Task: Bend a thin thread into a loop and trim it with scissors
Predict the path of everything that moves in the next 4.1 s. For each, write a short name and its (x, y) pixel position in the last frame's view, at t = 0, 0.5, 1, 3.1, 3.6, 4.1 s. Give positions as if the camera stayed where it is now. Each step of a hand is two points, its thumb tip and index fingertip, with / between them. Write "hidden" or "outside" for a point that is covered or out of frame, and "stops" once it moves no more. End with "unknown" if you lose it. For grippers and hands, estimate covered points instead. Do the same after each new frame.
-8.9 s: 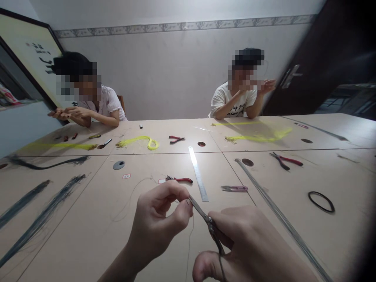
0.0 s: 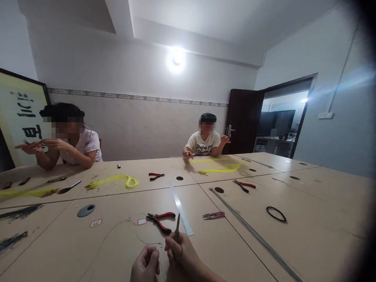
metal scissors: (177, 235) (172, 237) (182, 229) (186, 271) (187, 281) outside
right hand: (161, 237)/(159, 241) (163, 237)/(159, 242) (174, 228)/(171, 239) outside outside outside

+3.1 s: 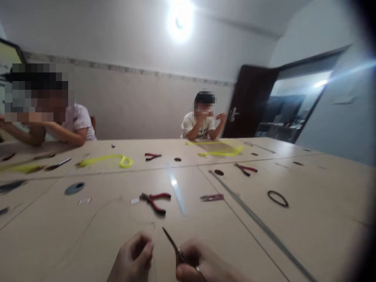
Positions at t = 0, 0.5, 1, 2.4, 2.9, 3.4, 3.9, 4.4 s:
metal scissors: (179, 253) (179, 263) (178, 265) (178, 268) (178, 268) (178, 268) (178, 268) (180, 276)
right hand: (168, 268)/(179, 273) outside/(193, 281) outside/(195, 281) outside outside outside outside outside

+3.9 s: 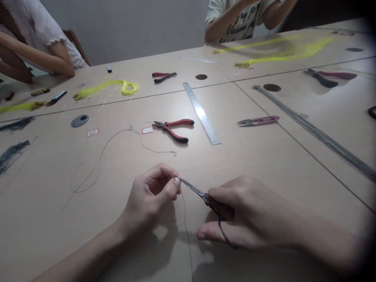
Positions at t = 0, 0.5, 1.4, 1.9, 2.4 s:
thin dark thread with hook: (186, 222) (188, 217) stops
right hand: (196, 231)/(232, 218) (197, 230)/(226, 221) (194, 250)/(229, 225) (192, 238)/(226, 225) (195, 241)/(229, 230)

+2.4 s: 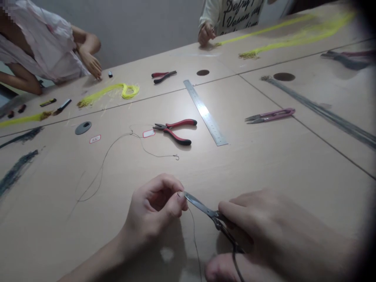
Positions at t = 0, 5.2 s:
metal scissors: (216, 218) (318, 215)
thin dark thread with hook: (194, 233) (183, 197)
left hand: (186, 191)/(184, 200) (186, 172)/(189, 174)

